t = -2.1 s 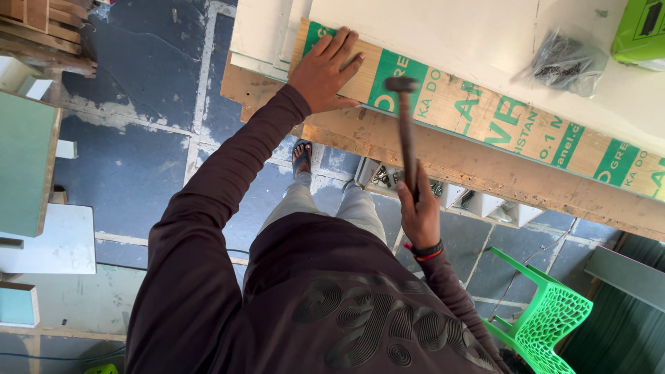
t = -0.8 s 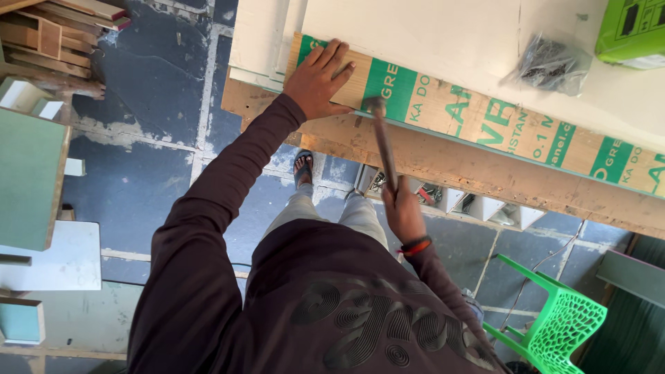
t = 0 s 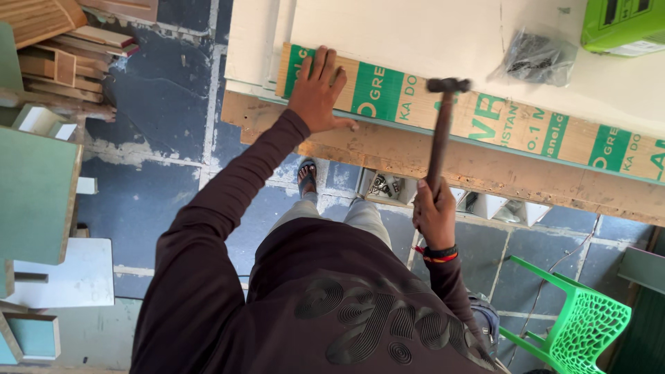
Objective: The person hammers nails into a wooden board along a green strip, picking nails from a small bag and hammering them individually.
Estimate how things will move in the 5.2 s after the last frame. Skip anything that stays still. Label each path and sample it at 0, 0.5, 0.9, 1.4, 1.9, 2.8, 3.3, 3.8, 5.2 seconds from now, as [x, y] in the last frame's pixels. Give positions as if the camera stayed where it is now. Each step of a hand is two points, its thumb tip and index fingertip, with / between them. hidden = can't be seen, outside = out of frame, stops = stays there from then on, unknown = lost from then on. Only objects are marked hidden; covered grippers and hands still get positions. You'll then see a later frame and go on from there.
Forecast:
ball-peen hammer with wooden handle: [442, 130] [443, 80] [423, 72] [433, 57] [489, 139] [481, 192] [469, 178] [465, 180] [450, 185]
small metal nail: hidden hidden hidden hidden hidden hidden [432, 4] hidden [256, 40]
left hand: [353, 124]/[341, 70] [353, 119]/[340, 73] [354, 120]/[339, 79] [359, 124]/[347, 86] [360, 108]/[360, 92] [461, 26]/[457, 29] [435, 11]/[433, 8] outside [280, 43]/[283, 38]
right hand: [425, 180]/[424, 189] [441, 128]/[441, 118] [450, 95]/[447, 73] [449, 92]/[455, 67] [475, 172]/[486, 156] [463, 210]/[470, 202] [453, 201]/[460, 191] [449, 207]/[455, 196] [426, 204]/[429, 196]

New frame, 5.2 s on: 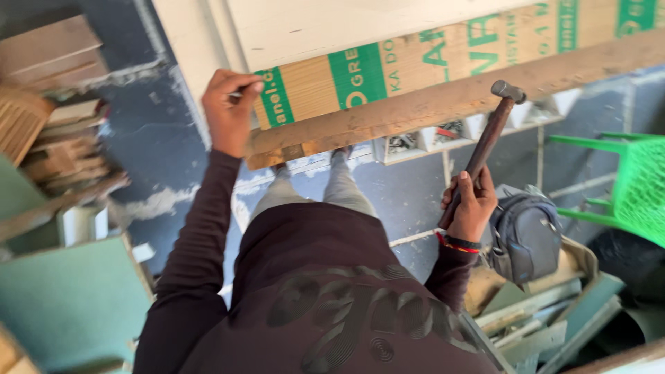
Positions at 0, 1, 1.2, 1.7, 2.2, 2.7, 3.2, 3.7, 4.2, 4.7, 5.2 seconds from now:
ball-peen hammer with wooden handle: [486, 142] [398, 120] [400, 132] [380, 159] [369, 144] [429, 160] [423, 154] [365, 160] [346, 161] stops
small metal nail: [239, 93] [232, 142] [245, 119] [227, 117] hidden hidden hidden [248, 143] [244, 142] [255, 135] [271, 138]
left hand: [260, 83]/[261, 78] [244, 129]/[240, 124] [255, 108]/[254, 103] [238, 108]/[236, 103] [249, 113]/[252, 109] [256, 111]/[255, 106] [239, 131]/[243, 128] [241, 142]/[242, 139] [239, 142]/[241, 143] [250, 136]/[250, 135] [276, 140]/[275, 138]
right hand: [465, 173]/[466, 161] [406, 165]/[409, 138] [403, 178]/[407, 153] [378, 201]/[386, 177] [374, 191]/[387, 169] [418, 202]/[433, 182] [418, 194]/[422, 178] [364, 194]/[370, 173] [341, 192]/[349, 175] [331, 190]/[341, 181] [327, 187]/[338, 185]

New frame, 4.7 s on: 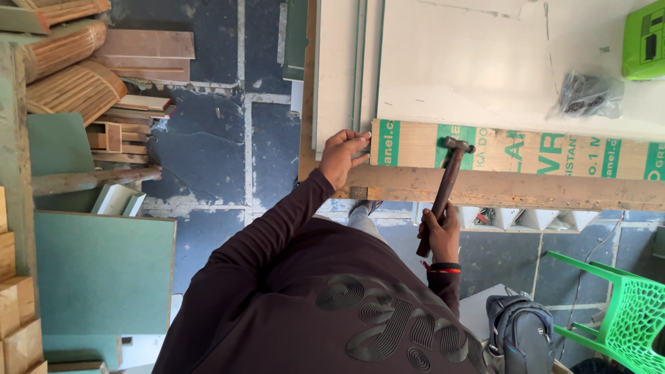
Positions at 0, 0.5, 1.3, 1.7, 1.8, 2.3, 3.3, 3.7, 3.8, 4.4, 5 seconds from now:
small metal nail: [368, 141] [383, 148] hidden hidden hidden [356, 158] [366, 156] [400, 172] [400, 177] [376, 169] [367, 161]
left hand: [363, 141]/[362, 140] [388, 150]/[386, 149] [361, 157]/[361, 153] [359, 152]/[359, 149] [357, 153]/[357, 149] [358, 159]/[358, 157] [370, 161]/[370, 159] [400, 172]/[402, 167] [402, 179]/[404, 174] [377, 170]/[379, 167] [365, 163]/[367, 160]

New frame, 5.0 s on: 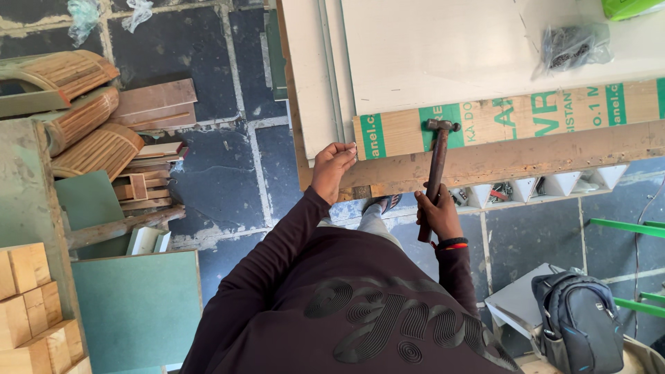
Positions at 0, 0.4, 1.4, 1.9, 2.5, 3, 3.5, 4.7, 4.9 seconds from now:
ball-peen hammer with wooden handle: [436, 166] [435, 164] [462, 154] [487, 143] [460, 167] [456, 168] [445, 172] stops
small metal nail: [353, 149] [352, 148] hidden hidden [384, 118] [374, 155] hidden hidden hidden
left hand: [351, 150]/[353, 148] [348, 151]/[350, 150] [364, 142]/[365, 136] [447, 96]/[447, 94] [384, 121]/[383, 120] [377, 164]/[376, 158] [395, 174]/[394, 168] [392, 177]/[389, 178] [392, 177]/[389, 179]
right hand: [417, 192]/[423, 187] [416, 191]/[423, 184] [450, 180]/[448, 182] [480, 168]/[476, 176] [456, 187]/[455, 202] [448, 192]/[446, 207] stops

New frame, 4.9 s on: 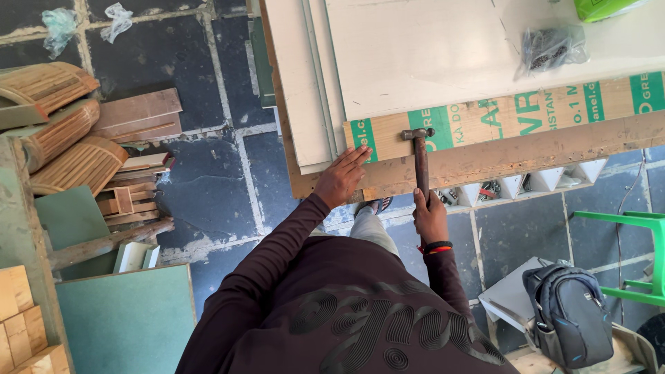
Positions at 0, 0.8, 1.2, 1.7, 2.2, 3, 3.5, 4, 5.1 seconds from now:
ball-peen hammer with wooden handle: [421, 168] [421, 168] [421, 167] [425, 167] [428, 168] [426, 169] [417, 149] [393, 152] [392, 155]
left hand: [363, 174]/[360, 176] [359, 127]/[359, 125] [364, 120]/[365, 118] [353, 119]/[354, 116] [359, 123]/[360, 120] [362, 121]/[361, 118] [361, 124]/[357, 110] [363, 126]/[358, 107] [363, 125]/[351, 104]
right hand: [417, 189]/[418, 205] [417, 189]/[418, 206] [418, 189]/[421, 205] [421, 190]/[425, 203] [425, 192]/[430, 207] [424, 205]/[422, 202] [418, 195]/[427, 174] [399, 191]/[408, 173] [399, 194]/[409, 172]

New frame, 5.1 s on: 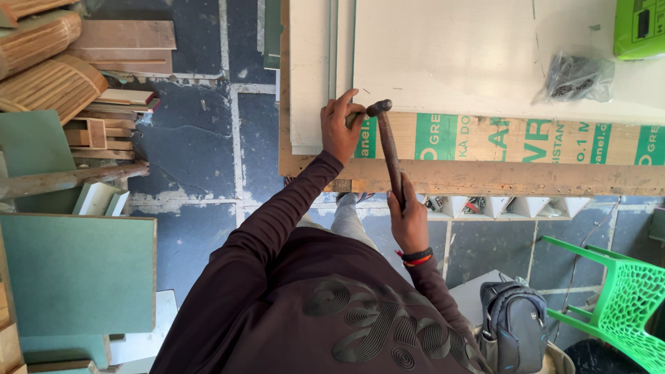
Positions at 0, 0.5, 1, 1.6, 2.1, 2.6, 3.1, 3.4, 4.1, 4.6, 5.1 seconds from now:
small metal nail: [366, 112] [367, 112] hidden hidden [362, 112] [363, 111] [356, 102] [356, 109] stops
left hand: [364, 113]/[356, 89] [365, 116]/[351, 87] [362, 145]/[344, 111] [353, 129]/[343, 112] [359, 114]/[357, 116] [356, 109]/[359, 115] [353, 102]/[353, 104] [352, 111]/[356, 106] [358, 112]/[356, 111] stops

